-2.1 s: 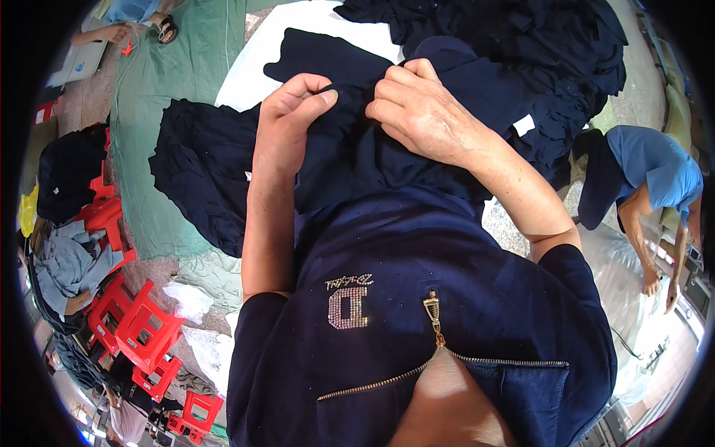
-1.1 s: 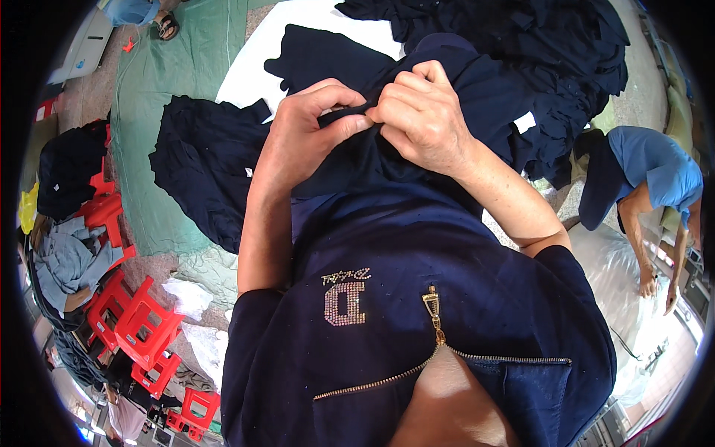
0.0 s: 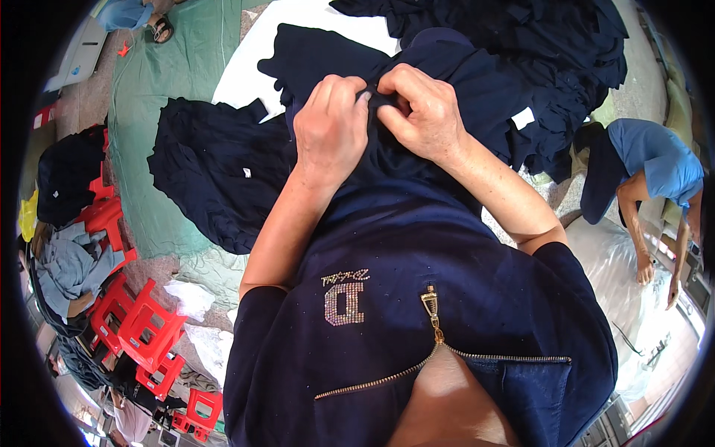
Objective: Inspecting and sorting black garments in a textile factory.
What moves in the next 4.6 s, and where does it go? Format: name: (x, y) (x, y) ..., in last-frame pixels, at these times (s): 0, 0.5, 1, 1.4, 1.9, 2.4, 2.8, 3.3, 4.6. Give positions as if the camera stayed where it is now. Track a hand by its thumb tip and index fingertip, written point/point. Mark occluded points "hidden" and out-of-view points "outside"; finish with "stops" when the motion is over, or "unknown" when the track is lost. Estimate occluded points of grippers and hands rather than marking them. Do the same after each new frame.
black buttoned shirt: (385, 145) (367, 149) (359, 153) (350, 153) (361, 151) (365, 156) (370, 157) (374, 157) hidden
black buttoned shirt: (322, 53) (322, 53) (322, 53) (322, 53) (322, 53) (322, 53) (322, 53) (322, 53) (409, 120)
left hand: (360, 96)/(358, 86) (306, 95)/(309, 87) (302, 89)/(307, 82) (318, 96)/(317, 87) (342, 121)/(340, 109) (341, 130)/(346, 120) (347, 136)/(339, 117) (341, 129)/(337, 116) (327, 125)/(336, 64)
right hand: (386, 99)/(382, 91) (335, 110)/(329, 93) (344, 120)/(325, 104) (365, 148)/(354, 141) (357, 136)/(345, 122) (358, 130)/(358, 131) (366, 126)/(354, 113) (369, 122)/(364, 111) unknown

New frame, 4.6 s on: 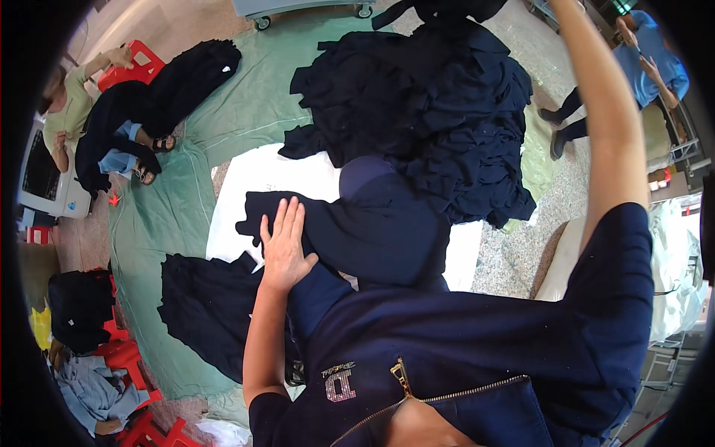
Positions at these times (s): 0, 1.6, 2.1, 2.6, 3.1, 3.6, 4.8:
black buttoned shirt: (369, 235) (341, 245) (326, 274) (327, 267) (322, 272) (334, 273) (321, 280)
left hand: (309, 257)/(301, 205) (297, 331)/(296, 308) (297, 294)/(286, 276) (255, 247)/(245, 234) (295, 257)/(289, 247) (295, 239)/(291, 233) (299, 250)/(304, 246)
right hand: outside (412, 190)/(394, 182) (366, 225)/(338, 215) (343, 224)/(326, 217) (317, 241)/(308, 231) (309, 239)/(308, 231) (314, 253)/(312, 252)

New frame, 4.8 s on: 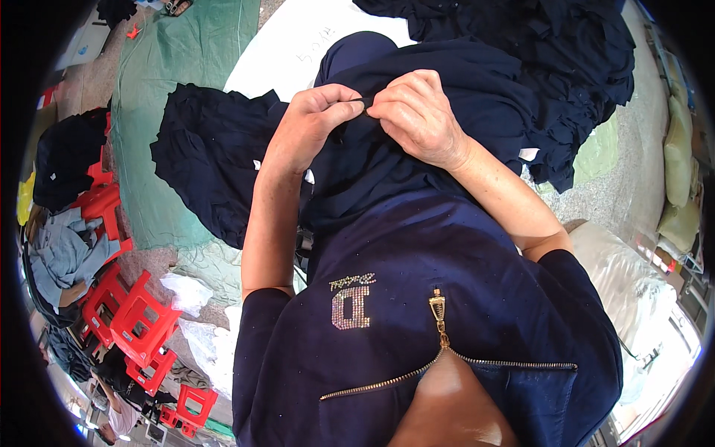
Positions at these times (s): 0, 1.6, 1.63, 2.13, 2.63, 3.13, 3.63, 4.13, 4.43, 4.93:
black buttoned shirt: (393, 151) (394, 157) (391, 160) (385, 157) (383, 161) (386, 165) (387, 165) (388, 165) (389, 146) (381, 158)
left hand: (357, 106)/(363, 105) (326, 102)/(326, 102) (324, 101)/(325, 102) (318, 109)/(324, 107) (325, 118)/(333, 116) (337, 115)/(342, 112) (348, 126)/(344, 111) (347, 110)/(343, 101) (318, 105)/(316, 95) (287, 104)/(292, 99)
right hand: (375, 116)/(377, 114) (381, 117)/(359, 105) (376, 126)/(349, 119) (352, 131)/(330, 120) (359, 136)/(353, 128) (356, 126)/(358, 124) (357, 125)/(356, 111) (363, 115)/(368, 109) (377, 90)/(375, 81) (337, 124)/(327, 125)

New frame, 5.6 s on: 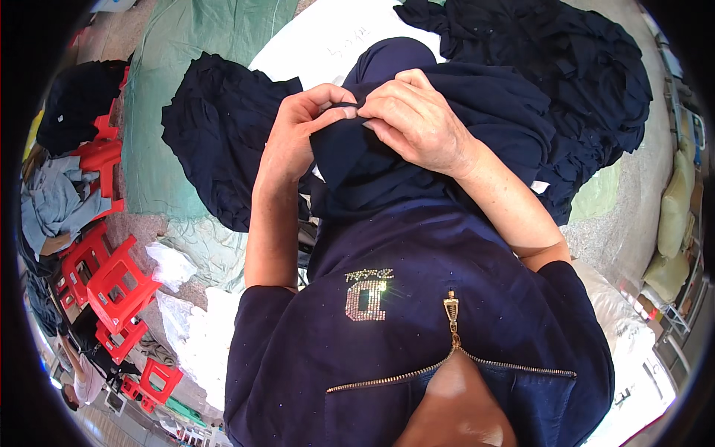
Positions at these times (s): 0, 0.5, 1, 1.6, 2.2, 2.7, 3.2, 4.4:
black buttoned shirt: (397, 162) (397, 173) (399, 179) (403, 175) (396, 134) (495, 93) (556, 74) hidden
black buttoned shirt: hidden hidden hidden hidden hidden (423, 140) (430, 142) (435, 128)
left hand: (350, 110)/(355, 105) (353, 112)/(361, 115) (360, 137)/(363, 131) (359, 132)/(363, 115) (357, 102)/(344, 74) (326, 152)/(339, 107) (369, 156)/(373, 151) (384, 158)/(384, 156)
right hand: (371, 124)/(369, 115) (378, 135)/(375, 130) (379, 144)/(379, 141) (387, 124)/(384, 116) (435, 73)/(438, 67) unknown

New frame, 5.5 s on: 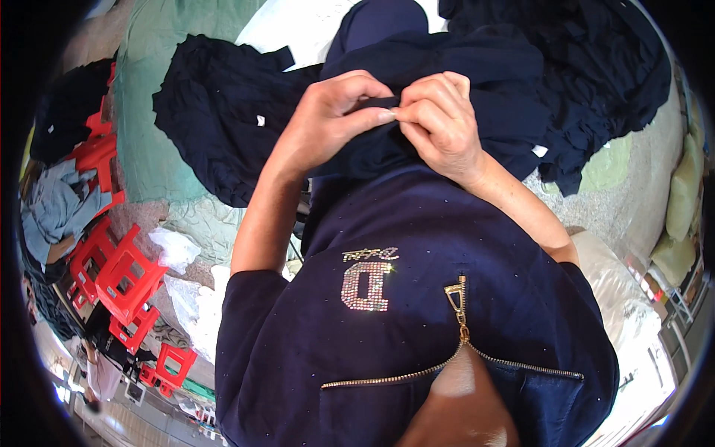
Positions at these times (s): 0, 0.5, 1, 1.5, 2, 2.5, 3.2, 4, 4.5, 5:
black buttoned shirt: (408, 117) (408, 131) (413, 131) (413, 130) (414, 133) (417, 135) (415, 141) (414, 140) (414, 144) (412, 147)
left hand: (384, 116)/(384, 104) (390, 111)/(393, 95) (383, 112)/(392, 98) (389, 104)/(398, 90) (390, 102)/(391, 98) (396, 114)/(398, 96) (397, 121)/(394, 111) (384, 114)/(386, 108) (386, 117)/(388, 114) (389, 118)/(388, 112)
right hand: (400, 117)/(407, 117) (409, 107)/(411, 97) (409, 106)/(412, 100) (409, 108)/(414, 100) (413, 107)/(411, 98) (411, 115)/(407, 101) (413, 122)/(408, 114) (401, 117)/(405, 107) (407, 118)/(408, 109) (408, 120)/(410, 112)

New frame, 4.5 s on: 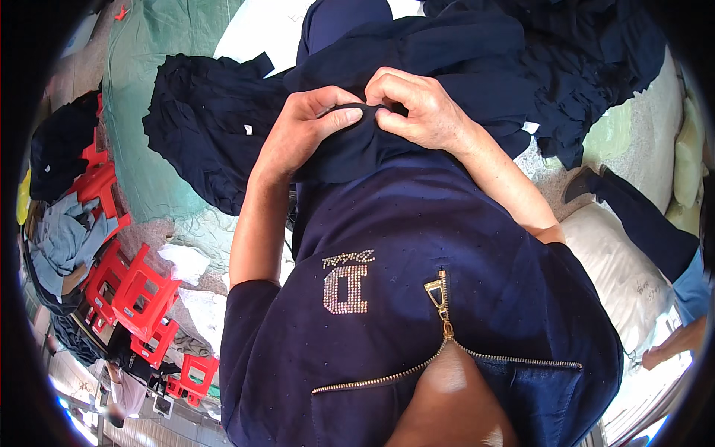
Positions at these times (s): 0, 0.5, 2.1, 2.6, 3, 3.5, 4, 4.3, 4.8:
black buttoned shirt: (393, 136) (391, 140) (377, 118) (374, 119) (368, 126) (371, 132) (369, 128) (370, 117) (369, 120)
left hand: (358, 114)/(361, 110) (362, 114)/(361, 108) (311, 78)/(311, 73) (308, 65)/(312, 62) (331, 80)/(332, 75) (335, 93)/(340, 87) (344, 104)/(340, 88) (356, 98)/(351, 81) (353, 102)/(350, 87)
right hand: (381, 111)/(380, 103) (382, 113)/(382, 106) (329, 82)/(326, 72) (354, 88)/(349, 86) (354, 102)/(345, 96) (360, 102)/(353, 97) (362, 100)/(362, 97) (373, 93)/(368, 77) (373, 96)/(371, 83)

